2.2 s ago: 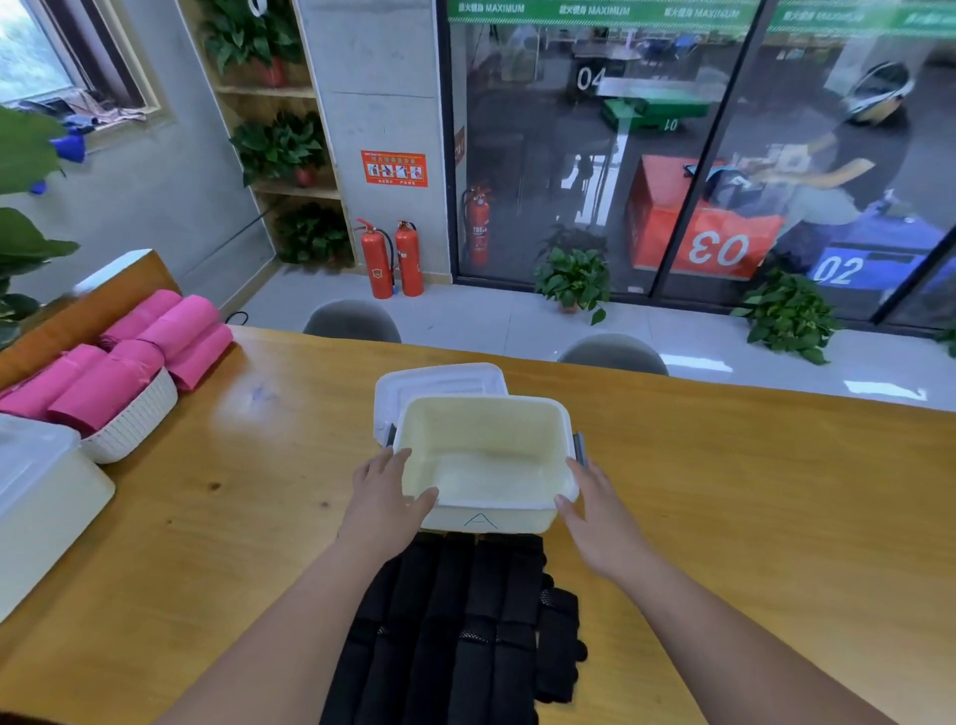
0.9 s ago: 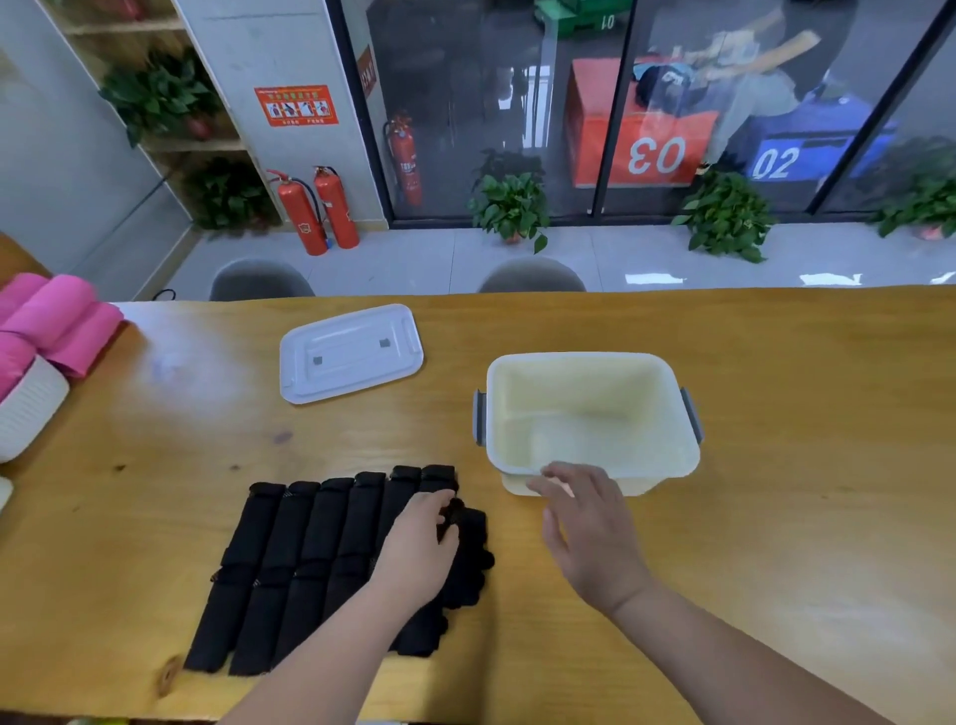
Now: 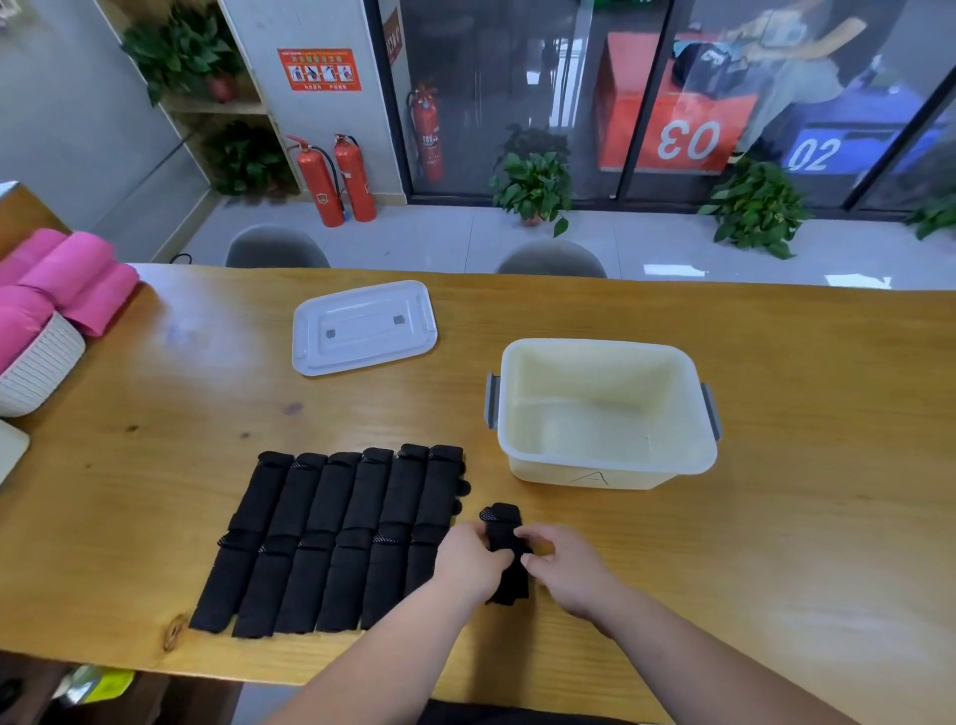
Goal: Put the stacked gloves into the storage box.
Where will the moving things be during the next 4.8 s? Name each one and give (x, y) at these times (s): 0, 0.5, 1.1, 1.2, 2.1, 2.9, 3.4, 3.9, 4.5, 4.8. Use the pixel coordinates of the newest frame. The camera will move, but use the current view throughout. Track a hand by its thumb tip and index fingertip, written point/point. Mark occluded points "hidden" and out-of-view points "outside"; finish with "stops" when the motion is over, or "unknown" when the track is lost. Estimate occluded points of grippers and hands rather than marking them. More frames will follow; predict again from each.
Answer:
rolled black gloves: (505, 553) (473, 514) (545, 403) (569, 397) (525, 441) stops
rolled black gloves: (441, 486) (441, 486) (441, 486) (441, 486) (441, 486) (441, 486) (457, 483) (450, 450) (519, 389) (581, 396)
left hand: (508, 553)/(499, 538) (469, 526)/(468, 496) (500, 395)/(472, 365) (508, 407)/(478, 368) (417, 509)/(404, 483) (439, 513)/(419, 478) (455, 486)/(437, 479) (460, 447)/(447, 440) (529, 387)/(517, 364) (523, 407)/(503, 374)
right hand: (526, 557)/(514, 530) (482, 508)/(498, 462) (557, 401)/(554, 384) (577, 394)/(576, 378) (535, 447)/(532, 436) (531, 433)/(538, 415) (547, 435)/(548, 422) (548, 407)/(544, 396) (528, 377)/(520, 365) (586, 388)/(583, 375)

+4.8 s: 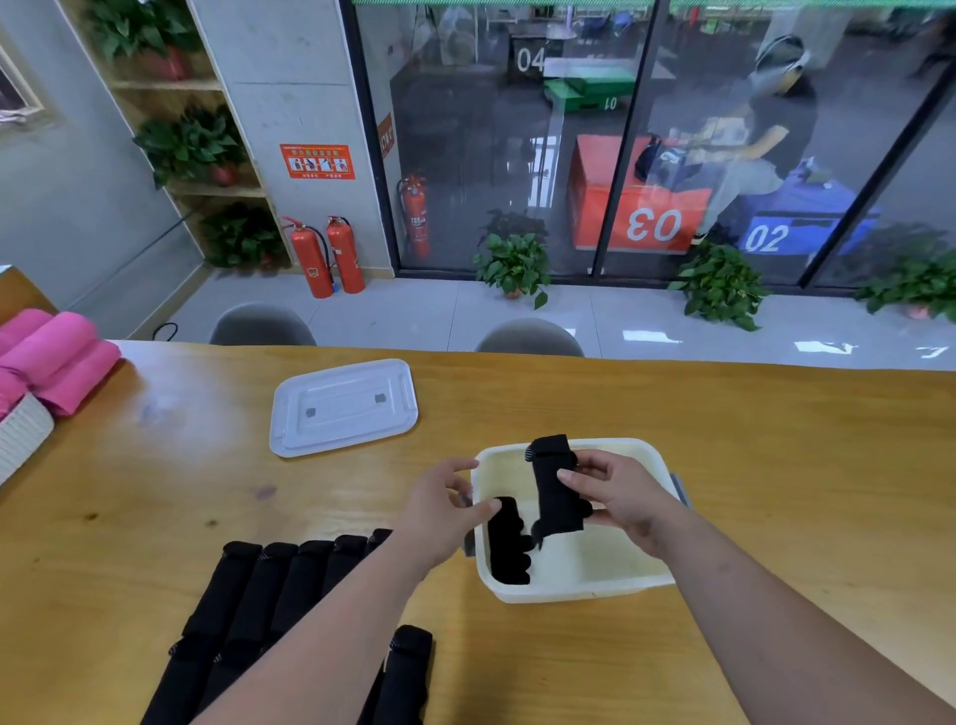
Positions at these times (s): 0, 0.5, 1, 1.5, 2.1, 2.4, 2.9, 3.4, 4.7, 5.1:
rolled black gloves: (557, 486) (556, 535) (535, 540) stops
rolled black gloves: (405, 680) (405, 680) (405, 680) (401, 690) (418, 692) (444, 664) (499, 548) (588, 518) (578, 543) (576, 543)
left hand: (499, 497)/(479, 461) (483, 504)/(455, 465) (477, 497)/(451, 468) (416, 626)/(398, 600) (429, 677)/(408, 639) (451, 650)/(437, 618) (503, 533)/(486, 485) (511, 492)/(496, 465) (434, 524)/(427, 503) (363, 606)/(353, 580)
right hand: (562, 477)/(558, 463) (555, 525)/(561, 511) (541, 538)/(554, 528) (515, 517)/(519, 490) (525, 549)/(519, 528) (537, 544)/(535, 526) (515, 532)/(501, 511) (596, 509)/(593, 497) (567, 514)/(586, 497) (480, 505)/(477, 482)

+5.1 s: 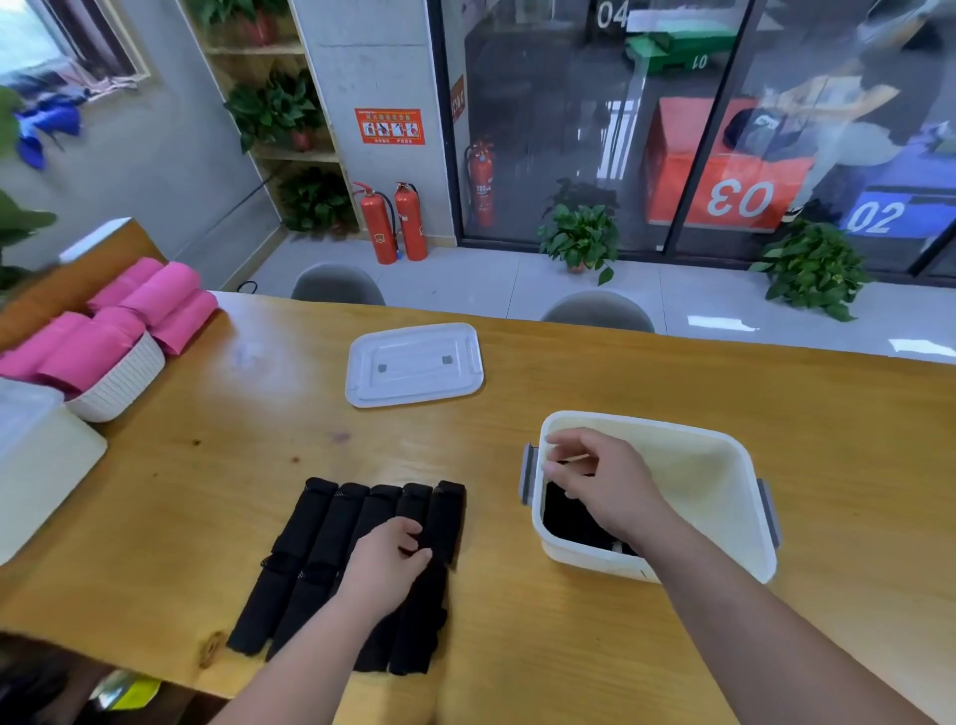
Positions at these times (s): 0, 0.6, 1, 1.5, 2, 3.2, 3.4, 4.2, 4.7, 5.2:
rolled black gloves: (420, 620) (430, 624) (449, 613) (517, 515) (631, 480) (673, 509) stops
rolled black gloves: (444, 522) (444, 522) (444, 522) (444, 522) (444, 522) (444, 522) (444, 522) (444, 522) (456, 527) (470, 507)
left hand: (429, 549)/(419, 525) (435, 604)/(416, 558) (456, 599)/(445, 553) (514, 501)/(509, 452) (589, 457)/(569, 418) (565, 466)/(560, 438) (563, 463)/(558, 437) (436, 532)/(425, 501) (452, 532)/(440, 507) (472, 510)/(446, 481)
right hand: (549, 466)/(547, 444) (494, 540)/(487, 517) (515, 529)/(508, 507) (532, 503)/(517, 488) (644, 475)/(632, 465) (649, 505)/(676, 528) (645, 504)/(670, 535) (521, 490)/(528, 449) (535, 501)/(529, 477) (544, 488)/(540, 465)

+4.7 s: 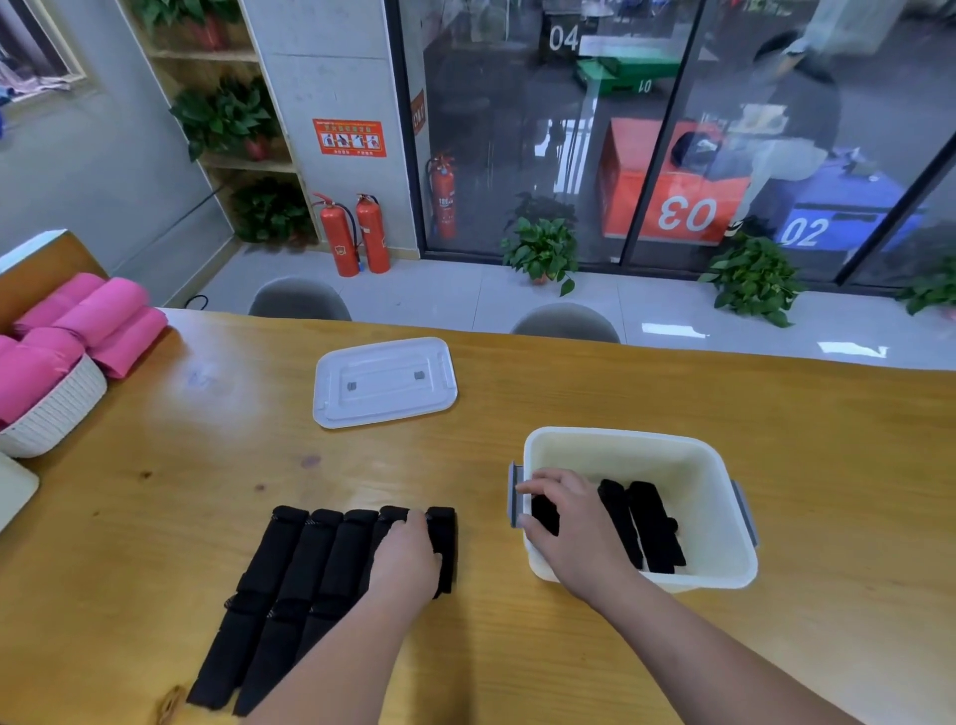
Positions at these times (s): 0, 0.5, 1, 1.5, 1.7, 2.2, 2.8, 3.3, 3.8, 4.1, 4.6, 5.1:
rolled black gloves: (441, 549) (459, 527) (541, 447) (623, 476) (600, 498) (550, 512) stops
rolled black gloves: (388, 525) (388, 525) (388, 525) (388, 525) (388, 525) (388, 525) (401, 537) (400, 555) (409, 549) (436, 512) (520, 450) (542, 451)
left hand: (435, 552)/(421, 527) (456, 529)/(427, 500) (527, 458)/(509, 415) (530, 466)/(513, 437) (528, 486)/(506, 451) (527, 492)/(500, 461) (427, 535)/(410, 507) (397, 561)/(379, 528) (408, 560)/(394, 539) (440, 516)/(423, 495) (514, 459)/(503, 434) (543, 461)/(529, 432)
right hand: (521, 517)/(514, 492) (531, 503)/(525, 480) (543, 445)/(537, 428) (620, 470)/(615, 459) (592, 494)/(591, 486) (552, 510)/(562, 493) (556, 474)/(564, 457) (499, 488)/(489, 467) (509, 503)/(495, 484) (502, 486)/(497, 462) (534, 418)/(525, 401) (562, 429)/(556, 412)

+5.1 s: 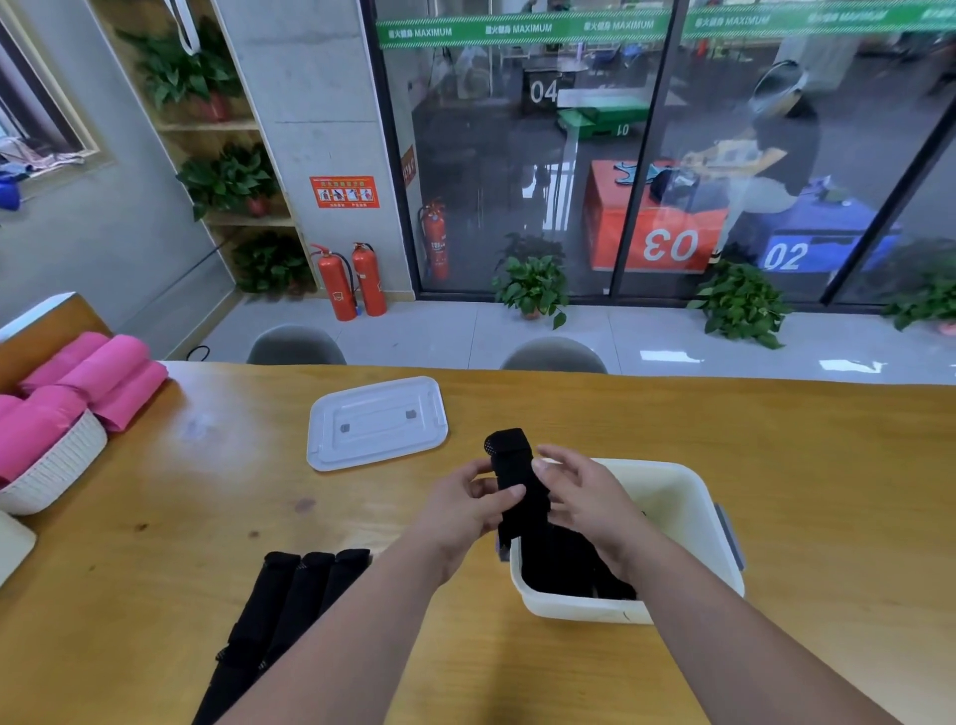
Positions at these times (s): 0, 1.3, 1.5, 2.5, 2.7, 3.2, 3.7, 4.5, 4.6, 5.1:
rolled black gloves: (518, 483) (571, 551) stops
rolled black gloves: hidden hidden hidden (352, 706) (370, 707) (395, 697) (414, 562) (603, 503) (630, 512) (611, 547)
left hand: (523, 493)/(511, 465) (493, 504)/(487, 490) (478, 509)/(473, 496) (352, 677)/(336, 664) (372, 688)/(357, 677) (404, 689)/(394, 686) (417, 551)/(424, 542) (522, 482)/(524, 495) (524, 489)/(526, 501) (503, 501)/(509, 505)
right hand: (539, 461)/(535, 444) (581, 545)/(586, 530) (579, 540)/(591, 523) (415, 599)/(409, 580) (423, 640)/(418, 618) (445, 641)/(441, 618) (421, 541)/(421, 526) (608, 490)/(602, 478) (632, 498)/(631, 490) (621, 540)/(625, 533)

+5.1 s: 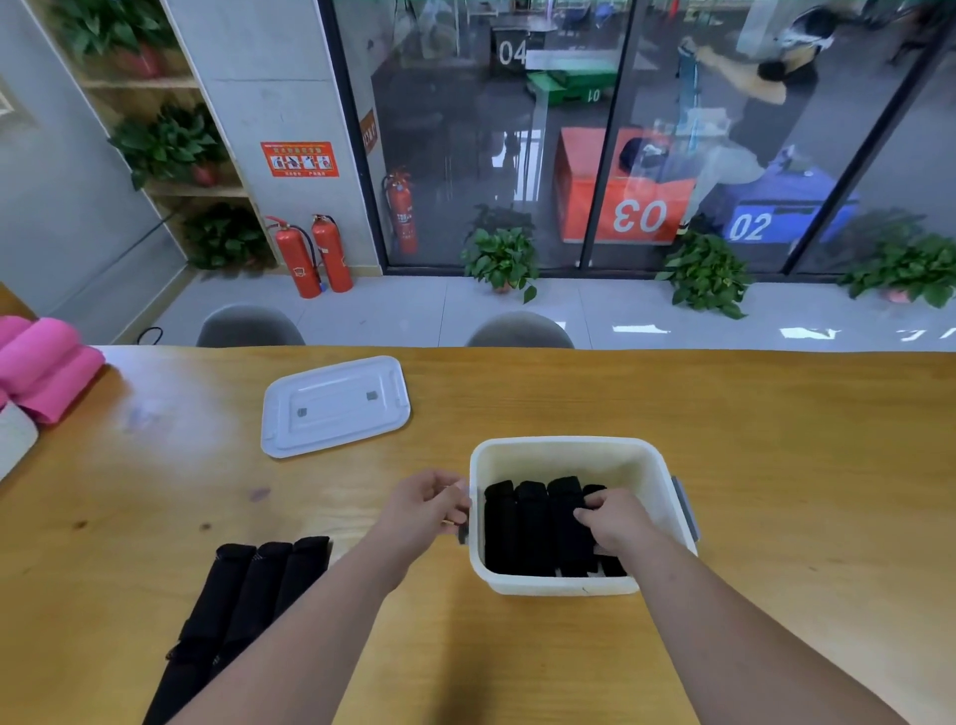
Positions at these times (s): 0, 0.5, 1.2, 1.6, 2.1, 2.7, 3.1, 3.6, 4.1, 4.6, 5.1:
rolled black gloves: hidden hidden (306, 565) (327, 571) (355, 580) (372, 540) (429, 495) (588, 505) (602, 524) (602, 527) (601, 560)
left hand: (459, 484)/(466, 488) (429, 504)/(435, 502) (329, 576)/(320, 559) (322, 581)/(314, 561) (356, 584)/(330, 578) (369, 546)/(365, 532) (426, 502)/(425, 482) (507, 492)/(497, 481) (502, 499)/(496, 483) (499, 506)/(494, 487) (444, 504)/(441, 496)
right hand: (580, 516)/(585, 508) (568, 501)/(586, 488) (385, 513)/(389, 482) (365, 550)/(371, 516) (373, 560)/(378, 527) (375, 523)/(397, 482) (442, 482)/(448, 461) (595, 484)/(600, 469) (608, 508)/(619, 495) (578, 501)/(614, 534) (531, 474)/(567, 454)

